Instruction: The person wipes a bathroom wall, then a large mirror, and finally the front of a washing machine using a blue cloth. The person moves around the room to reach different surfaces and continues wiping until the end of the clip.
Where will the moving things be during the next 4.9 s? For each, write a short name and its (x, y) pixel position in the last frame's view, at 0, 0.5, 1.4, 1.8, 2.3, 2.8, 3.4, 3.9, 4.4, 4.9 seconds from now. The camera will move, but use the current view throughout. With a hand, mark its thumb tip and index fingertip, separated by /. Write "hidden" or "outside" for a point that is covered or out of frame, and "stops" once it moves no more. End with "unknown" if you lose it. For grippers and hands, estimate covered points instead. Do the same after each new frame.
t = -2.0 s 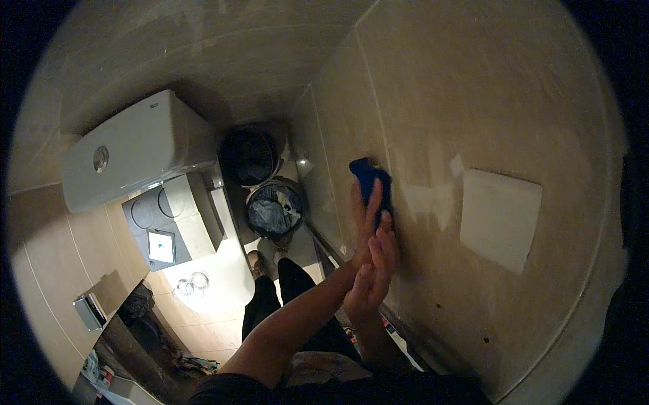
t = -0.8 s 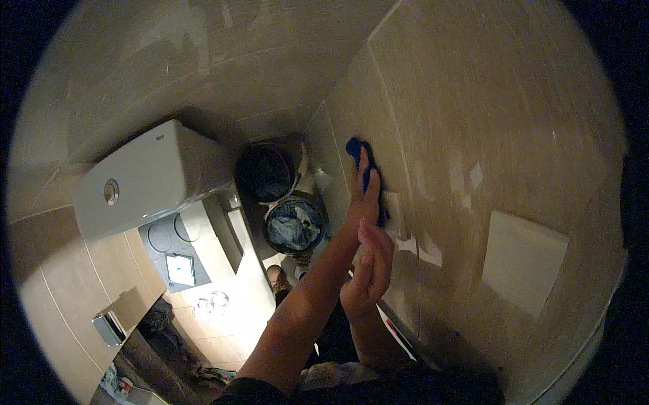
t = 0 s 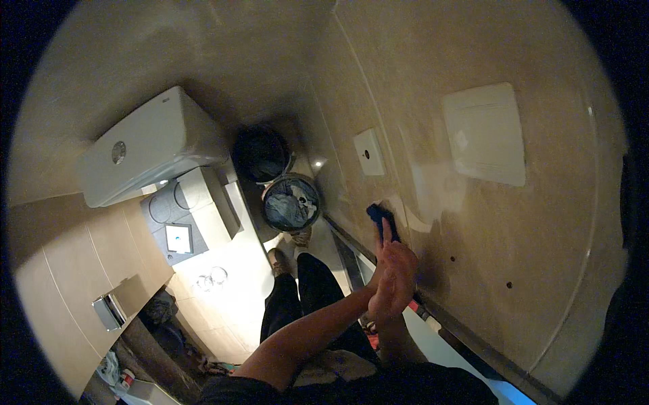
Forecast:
blue cloth: (381, 220) (380, 255) (430, 401) outside (496, 400) outside hidden outside (531, 404) (554, 374)
frosted glass door: (446, 354) (446, 354) (446, 354) (446, 354) (570, 304) (575, 333) (557, 361) (572, 345) (576, 321) (561, 310)
left hand: (399, 248)/(396, 225) (386, 267)/(383, 259) (430, 394)/(432, 386) outside outside/(527, 401) outside unknown
right hand: (392, 272)/(389, 250) (377, 327)/(377, 318) outside/(452, 403) outside (489, 396)/(499, 401) unknown

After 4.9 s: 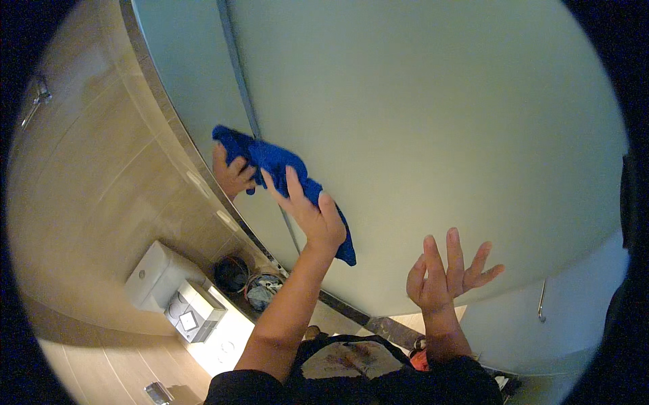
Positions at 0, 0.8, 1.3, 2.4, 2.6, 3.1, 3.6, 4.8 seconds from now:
blue cloth: (292, 177) (332, 219) (383, 258) (475, 265) (454, 264) (433, 261) (442, 264) (483, 256)
frosted glass door: (416, 147) (423, 167) (413, 170) (455, 130) (448, 135) (375, 182) (454, 267) (525, 246)
left hand: (321, 190)/(287, 168) (359, 234)/(335, 213) (398, 281)/(393, 262) (494, 302)/(487, 276) (493, 291)/(488, 286) (472, 290)/(489, 279) (493, 266)/(509, 278) (493, 266)/(511, 310)
right hand: (429, 258)/(430, 240) (415, 271)/(416, 253) (393, 310)/(401, 289) (474, 273)/(449, 263) (462, 288)/(446, 260) (444, 284)/(427, 249) (448, 282)/(447, 252) (495, 274)/(494, 267)

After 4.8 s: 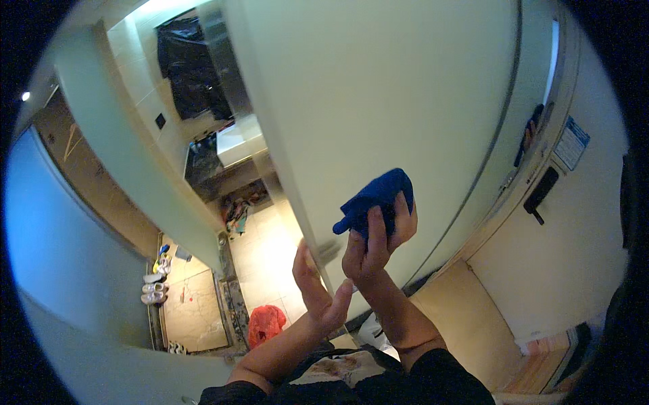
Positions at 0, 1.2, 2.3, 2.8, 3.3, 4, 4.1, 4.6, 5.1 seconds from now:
blue cloth: (377, 200) (409, 111) (427, 130) (443, 142) (470, 141) (459, 171) (434, 190) (458, 185) (442, 186)
frosted glass door: (375, 127) (352, 101) (343, 95) (355, 97) (356, 103) (346, 113) (341, 114) (344, 129) (356, 140)
left hand: (348, 280)/(304, 243) (355, 265)/(289, 242) (420, 228)/(403, 193) (443, 212)/(431, 177) (445, 201)/(437, 170) (447, 218)/(434, 182) (445, 219)/(431, 182) (418, 236)/(411, 203) (421, 233)/(407, 200)
right hand: (352, 232)/(362, 210) (393, 151)/(411, 113) (416, 162)/(423, 139) (423, 169)/(433, 150) (456, 159)/(470, 140) (444, 189)/(460, 175) (413, 207)/(430, 194) (445, 199)/(460, 186) (425, 202)/(441, 187)

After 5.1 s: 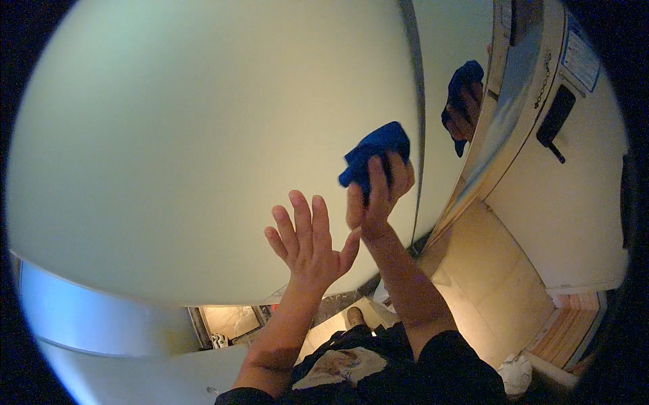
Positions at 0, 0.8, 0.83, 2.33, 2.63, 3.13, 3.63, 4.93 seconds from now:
blue cloth: (375, 155) (355, 184) (363, 180) (308, 240) (265, 290) (321, 273) (339, 258) (380, 234)
frosted glass door: (218, 147) (214, 172) (217, 175) (206, 204) (217, 198) (233, 203) (248, 204) (248, 190)
left hand: (354, 227)/(311, 196) (324, 261)/(280, 241) (325, 261)/(280, 241) (255, 296)/(240, 282) (253, 293)/(261, 283) (269, 294)/(267, 280) (311, 315)/(280, 303) (343, 292)/(318, 268)
right hand: (354, 184)/(370, 159) (330, 212)/(338, 193) (338, 211)/(351, 189) (286, 259)/(287, 251) (256, 301)/(252, 301) (304, 289)/(320, 278) (318, 276)/(335, 260) (361, 246)/(379, 232)

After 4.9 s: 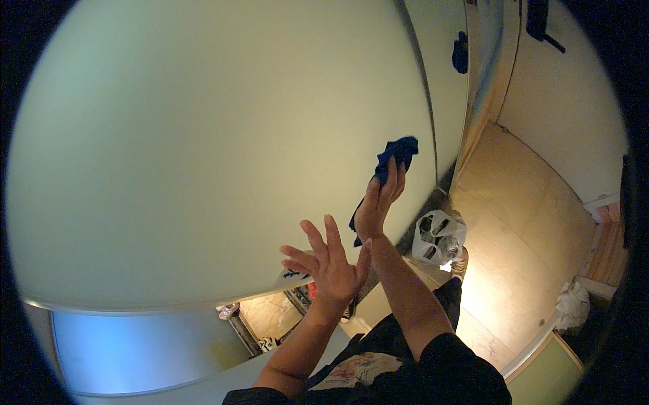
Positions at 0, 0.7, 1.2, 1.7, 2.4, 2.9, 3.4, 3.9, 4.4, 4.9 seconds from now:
blue cloth: (390, 162) (405, 136) (407, 102) (408, 99) (401, 139) (408, 167) (413, 170) (391, 175) (364, 218) (380, 232)
frosted glass door: (223, 152) (234, 155) (240, 159) (249, 151) (269, 147) (274, 154) (282, 162) (276, 164) (274, 171) (282, 179)
left hand: (367, 243)/(326, 218) (381, 220)/(346, 191) (381, 219)/(346, 191) (393, 208)/(367, 179) (399, 206)/(384, 177) (396, 217)/(380, 190) (394, 233)/(375, 207) (380, 250)/(360, 226) (366, 263)/(354, 242) (371, 258)/(363, 239)
right hand: (373, 181)/(389, 161) (387, 151)/(402, 131) (391, 125)/(406, 101) (389, 127)/(406, 103) (386, 160)/(400, 142) (390, 180)/(405, 168) (398, 181)/(411, 171) (374, 194)/(387, 179) (342, 236)/(357, 222) (360, 247)/(372, 236)

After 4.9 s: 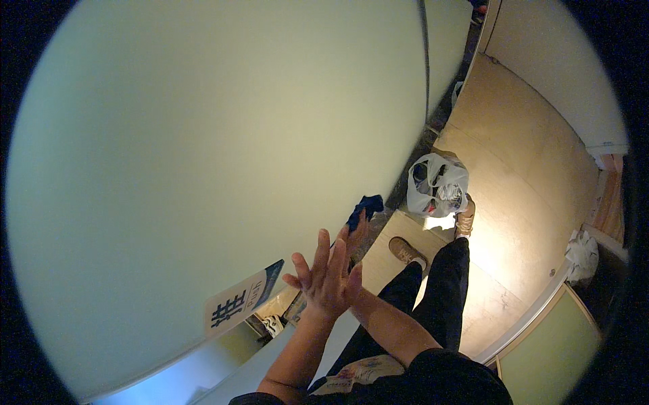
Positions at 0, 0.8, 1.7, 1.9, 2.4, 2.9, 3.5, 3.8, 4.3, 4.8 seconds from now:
blue cloth: (363, 211) hidden (414, 84) (418, 94) (385, 188) (324, 268) (464, 177) hidden hidden hidden
frosted glass door: (208, 167) (219, 161) (224, 108) (228, 113) (218, 141) (140, 146) hidden hidden hidden hidden
left hand: (354, 264)/(336, 240) (379, 244)/(370, 220) (403, 198)/(378, 167) (393, 197)/(374, 168) (395, 226)/(373, 195) (384, 258)/(366, 228) (419, 310)/(396, 274) unknown

